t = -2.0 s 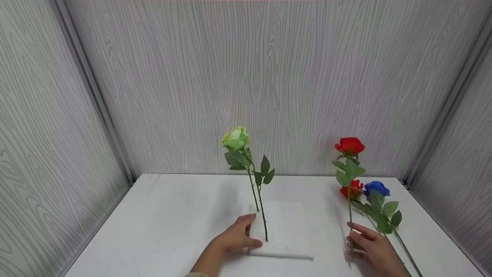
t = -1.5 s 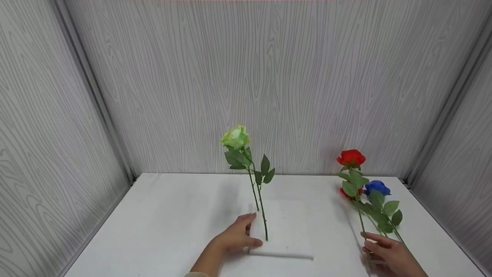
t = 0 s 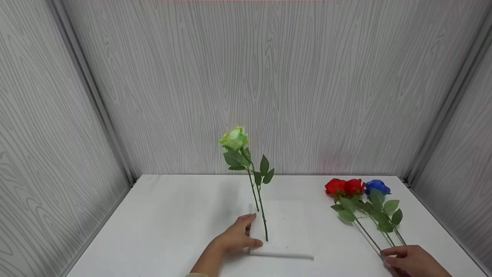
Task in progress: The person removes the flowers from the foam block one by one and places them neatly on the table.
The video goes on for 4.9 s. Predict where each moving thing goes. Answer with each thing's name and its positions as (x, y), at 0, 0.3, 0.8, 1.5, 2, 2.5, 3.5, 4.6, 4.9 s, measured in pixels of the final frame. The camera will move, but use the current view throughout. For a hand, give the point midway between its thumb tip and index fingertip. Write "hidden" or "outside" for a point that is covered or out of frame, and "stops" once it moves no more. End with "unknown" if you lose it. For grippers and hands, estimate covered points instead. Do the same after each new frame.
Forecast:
right hand: (378, 253) (379, 254) (381, 258) (381, 259) (370, 245) (345, 233) (276, 221) (262, 220) (261, 221)

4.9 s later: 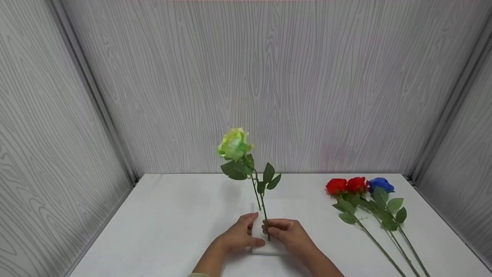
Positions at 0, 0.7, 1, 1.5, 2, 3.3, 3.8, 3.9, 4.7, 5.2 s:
light green rose: (258, 178) (258, 188) (264, 185) (287, 169) (285, 165) (295, 170) (302, 165) (302, 164) (315, 175) (330, 183)
right hand: (263, 220) (263, 226) (264, 224) (270, 216) (272, 214) (278, 212) (284, 211) (285, 211) (308, 227) (324, 233)

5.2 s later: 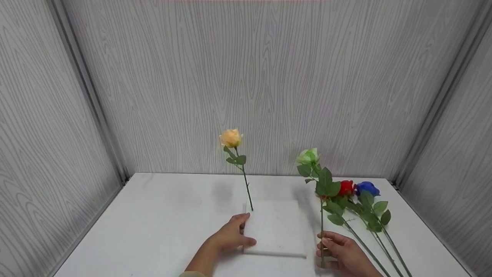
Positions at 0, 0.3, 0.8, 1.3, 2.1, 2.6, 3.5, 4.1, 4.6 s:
light green rose: (321, 185) (323, 188) (325, 198) (328, 205) (333, 212) stops
right hand: (314, 233) (318, 234) (329, 240) (337, 247) (350, 253) (355, 255) (360, 258) (358, 249) (332, 223)

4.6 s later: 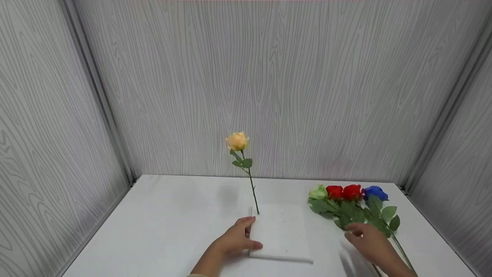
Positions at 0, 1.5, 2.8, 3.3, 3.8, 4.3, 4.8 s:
peach rose: (250, 172) (250, 172) (264, 187) (282, 183) (290, 176) stops
right hand: (339, 228) (256, 199) (255, 202) (260, 200) (264, 198) (266, 197) (269, 195)

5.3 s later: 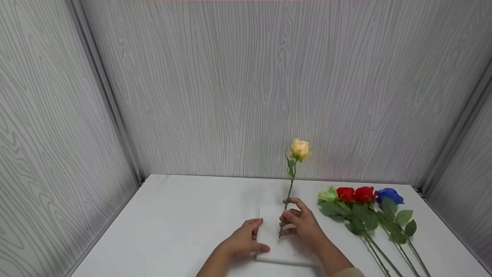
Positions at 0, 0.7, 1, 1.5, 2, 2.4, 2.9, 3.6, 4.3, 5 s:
peach rose: (292, 181) (302, 184) (306, 186) (309, 190) (317, 199) (323, 212) (324, 224) (330, 225) stops
right hand: (279, 202) (293, 206) (298, 208) (304, 213) (318, 224) (326, 234) (333, 245) (340, 247) (341, 250) (339, 254)

